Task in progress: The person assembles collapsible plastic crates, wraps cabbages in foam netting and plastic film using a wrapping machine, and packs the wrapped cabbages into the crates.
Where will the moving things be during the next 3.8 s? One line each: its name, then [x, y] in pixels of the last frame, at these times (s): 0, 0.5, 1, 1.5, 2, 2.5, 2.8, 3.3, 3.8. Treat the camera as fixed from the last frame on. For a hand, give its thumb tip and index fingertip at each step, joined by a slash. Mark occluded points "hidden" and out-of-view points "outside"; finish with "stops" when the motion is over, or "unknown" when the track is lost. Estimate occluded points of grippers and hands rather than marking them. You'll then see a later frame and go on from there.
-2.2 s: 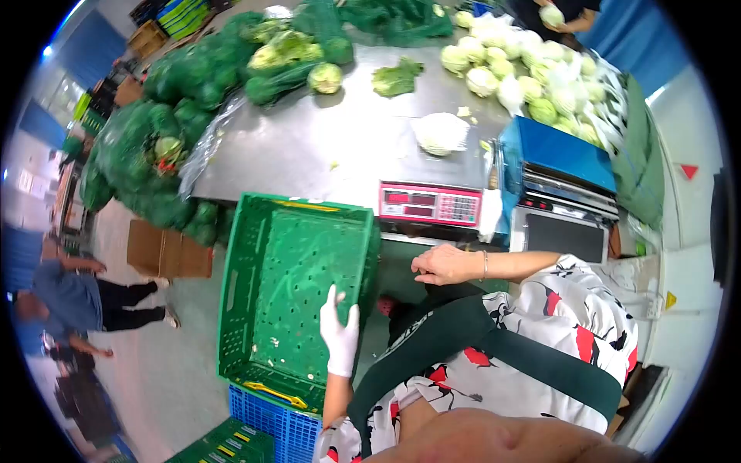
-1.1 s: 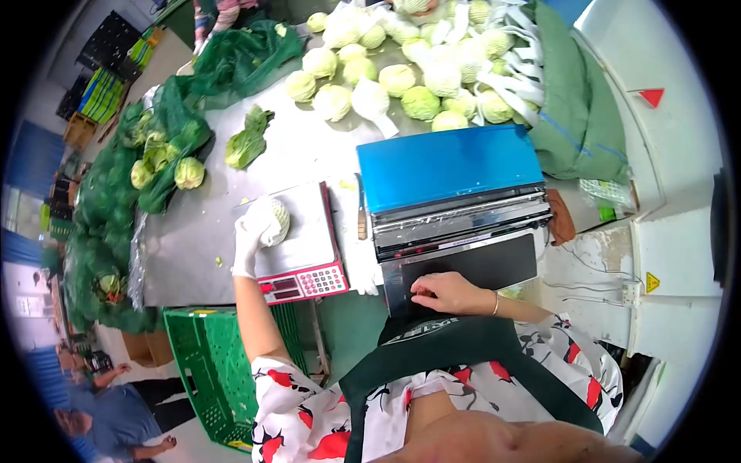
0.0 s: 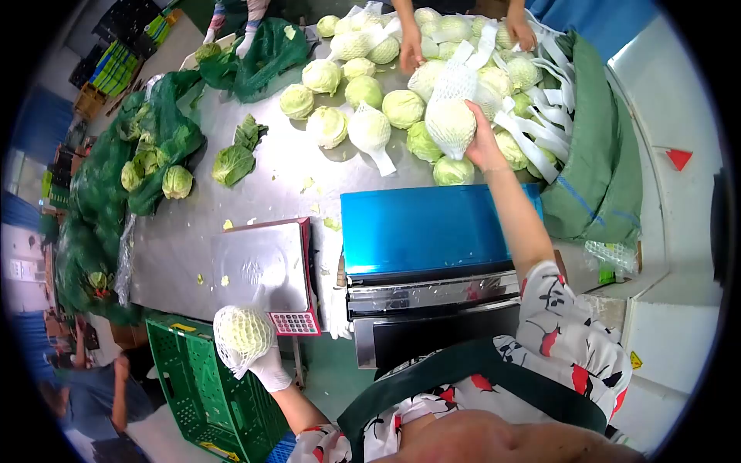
cabbage in white foam net: [243, 333] [220, 388] [225, 418] [223, 409] [332, 272] [436, 243] [436, 236] stops
cabbage in white foam net: [450, 124] [242, 274] [254, 269] [259, 273] [400, 246] [487, 249] [490, 237] [490, 230] [498, 219]
green plastic crate: [211, 388] [211, 388] [211, 388] [211, 388] [211, 388] [211, 388] [211, 388] [210, 390] [218, 402]
left hand: [230, 339]/[237, 314] [212, 396]/[210, 371] [223, 432]/[214, 413] [220, 425]/[214, 403] [330, 302]/[309, 272] [447, 269]/[410, 225] [287, 328]/[252, 318] [236, 390]/[230, 395] [258, 400]/[255, 407]
right hand: [461, 104]/[447, 104] [243, 289]/[235, 252] [225, 250]/[222, 211] [253, 275]/[243, 229] [391, 229]/[393, 208] [489, 240]/[495, 215] [508, 229]/[514, 205] [496, 218]/[500, 204] [494, 218]/[513, 188]

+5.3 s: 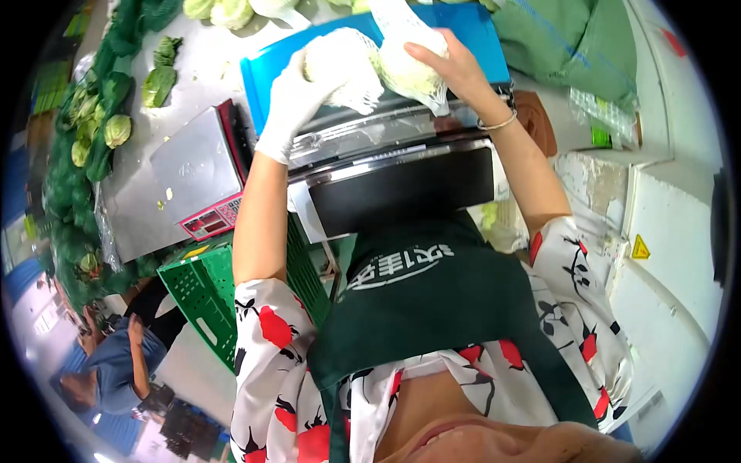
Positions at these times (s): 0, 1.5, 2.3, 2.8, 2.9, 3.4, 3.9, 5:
cabbage in white foam net: [343, 66] [332, 74] [332, 74] [332, 74] [332, 74] [315, 49] [373, 205] [386, 236]
cabbage in white foam net: [413, 64] [404, 60] [404, 60] [404, 60] [404, 60] [382, 40] [444, 196] [442, 226]
clear plastic wrapping film: [388, 134] [388, 134] [376, 132] [399, 92] [376, 59] [355, 73] [390, 166] [366, 132]
left hand: [348, 71]/[309, 51] [302, 152]/[283, 139] [292, 147]/[299, 139] [273, 189]/[233, 116] [315, 126]/[253, 42] [315, 62]/[291, 39] [337, 195]/[362, 196] [358, 242]/[365, 238]
right hand: [409, 46]/[424, 35] [472, 116]/[492, 112] [460, 112]/[451, 104] [560, 108]/[547, 77] [476, 67]/[469, 13] [388, 23]/[383, 6] [452, 148]/[428, 165] [456, 213]/[454, 222]

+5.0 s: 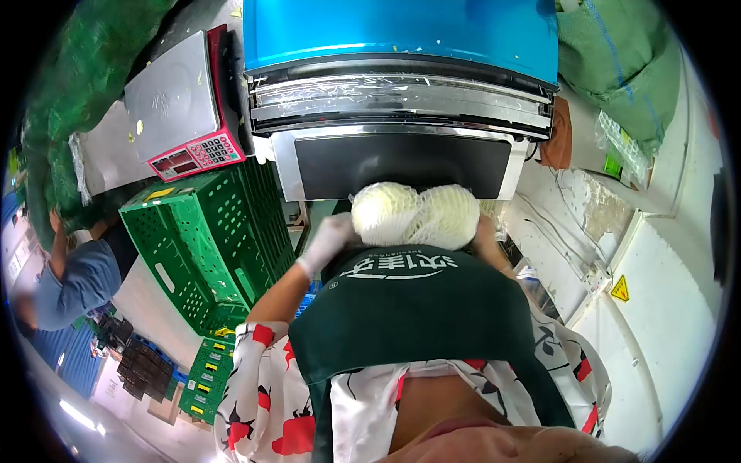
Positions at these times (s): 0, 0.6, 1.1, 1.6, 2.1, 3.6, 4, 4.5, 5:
cabbage in white foam net: [386, 214] [362, 298] [152, 297] [172, 250] [187, 206] hidden [186, 207] stops
cabbage in white foam net: [447, 216] [457, 243] [228, 222] [194, 225] [210, 193] hidden hidden hidden hidden
clear plastic wrapping film: [396, 100] [396, 100] [396, 100] [396, 100] [396, 100] [396, 100] [396, 100] [411, 132] [415, 34]
left hand: [353, 216]/[362, 213] [318, 325]/[376, 313] [191, 345]/[183, 267] [164, 243]/[177, 224] [171, 206]/[180, 208] outside [292, 77]/[253, 45] [300, 182]/[312, 164] [406, 20]/outside
right hand: [468, 209]/[464, 219] [459, 187]/[403, 194] [225, 282]/[195, 232] unknown

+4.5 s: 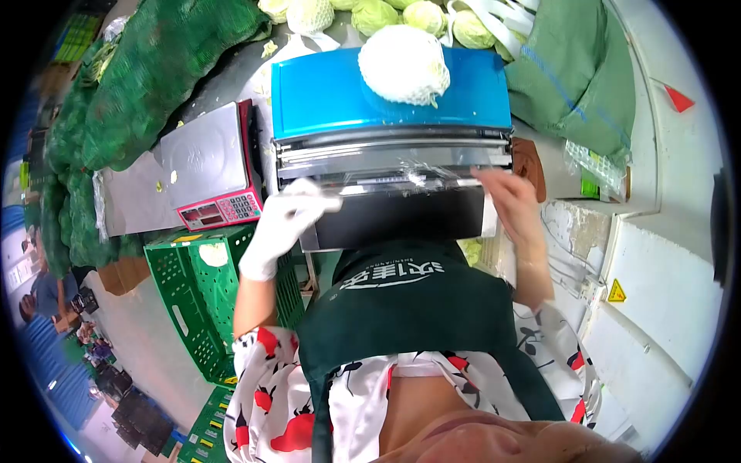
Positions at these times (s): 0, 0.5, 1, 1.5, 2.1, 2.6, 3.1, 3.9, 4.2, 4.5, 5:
large cabbage in white foam net: [403, 65] [398, 63] [411, 213] [400, 233] [403, 260] [381, 287] [213, 295] [228, 290] stops
cabbage in white foam net: hidden hidden hidden hidden hidden hidden outside outside outside [187, 122] [180, 172]
clear plastic wrapping film: [399, 176] [398, 106] [386, 167] [379, 157] [379, 157] [379, 157] [379, 157] [379, 157] [379, 157] [379, 157] hidden
left hand: [325, 209]/[334, 197] [390, 97]/[372, 33] [388, 213]/[388, 189] [359, 248]/[366, 233] [374, 266]/[378, 262] [359, 212]/[357, 184] [185, 302]/[197, 276] [177, 204]/[153, 195] [205, 150]/[192, 135] [188, 158]/[182, 148] [156, 282]/[152, 273]
right hand: [491, 182]/[480, 173] [420, 101]/[418, 32] [438, 209]/[427, 185] [437, 232]/[427, 238] [427, 253]/[422, 260] [361, 241]/[355, 237] [399, 138]/[399, 128] outside outside [200, 148]/[190, 93] [178, 160]/[178, 109]

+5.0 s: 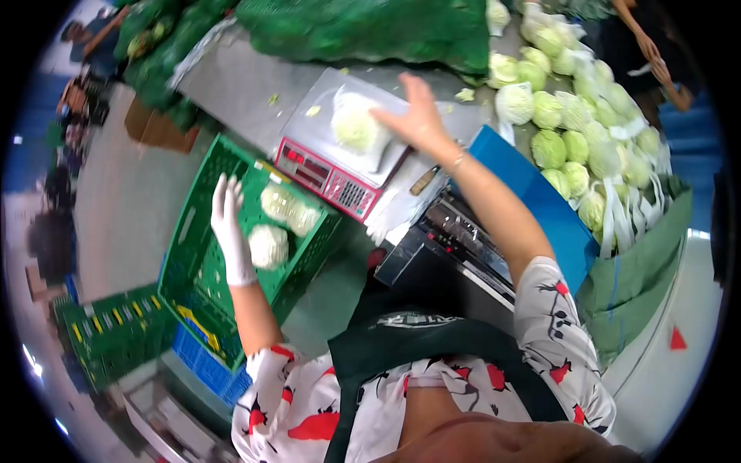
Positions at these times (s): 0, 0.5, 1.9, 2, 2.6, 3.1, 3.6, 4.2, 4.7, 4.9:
cabbage in white foam net: [355, 125] [377, 126] [579, 243] [579, 243] [496, 319] [455, 312] [412, 327] [413, 342] [215, 220] [227, 216]
clear plastic wrapping film: hidden hidden [573, 257] [564, 233] [500, 272] [493, 262] stops
left hand: [231, 190]/[227, 175] [393, 137]/[379, 117] [535, 281]/[559, 215] [540, 260]/[572, 185] [501, 320]/[506, 282] [441, 320]/[448, 302] [413, 332]/[413, 331] [471, 337]/[487, 335] [201, 214]/[222, 201] [235, 173]/[225, 166]
right hand: [370, 115]/[405, 77] [393, 113]/[402, 107] [598, 338]/[608, 314] [584, 287]/[610, 253] [522, 323]/[520, 304] [491, 340]/[483, 337] [443, 341]/[442, 340] [454, 328]/[458, 317] [554, 217]/[550, 211] [549, 155]/[545, 155]

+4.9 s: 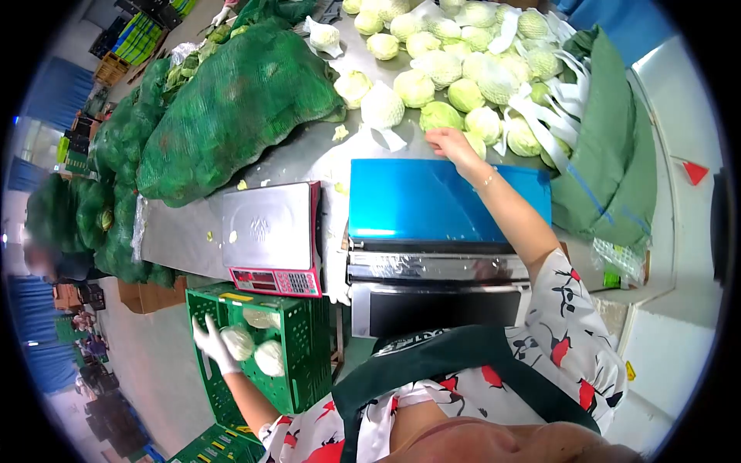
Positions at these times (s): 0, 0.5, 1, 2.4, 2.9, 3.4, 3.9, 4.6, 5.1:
cabbage in long-tailed foam net: [382, 108] [380, 109] [280, 204] [471, 222] [471, 222] [457, 216] [446, 328] [432, 342] [441, 371]
clear plastic wrapping film: [438, 266] [438, 266] [438, 266] [438, 266] [461, 311] [449, 251] [446, 298] [443, 263] [443, 263]
left hand: [208, 317]/[201, 315] [376, 99]/[368, 101] [259, 191]/[269, 191] [383, 260]/[355, 232] [383, 339]/[390, 310] [450, 244]/[445, 197] [434, 331]/[435, 331] [390, 341]/[399, 343] [434, 337]/[432, 307]
right hand: [426, 136]/[424, 138] [384, 94]/[383, 103] [274, 192]/[288, 166] [520, 250]/[544, 240] [559, 321]/[554, 319] [471, 240]/[474, 191] [466, 327]/[455, 331] [486, 342]/[482, 348] [432, 348]/[417, 344]

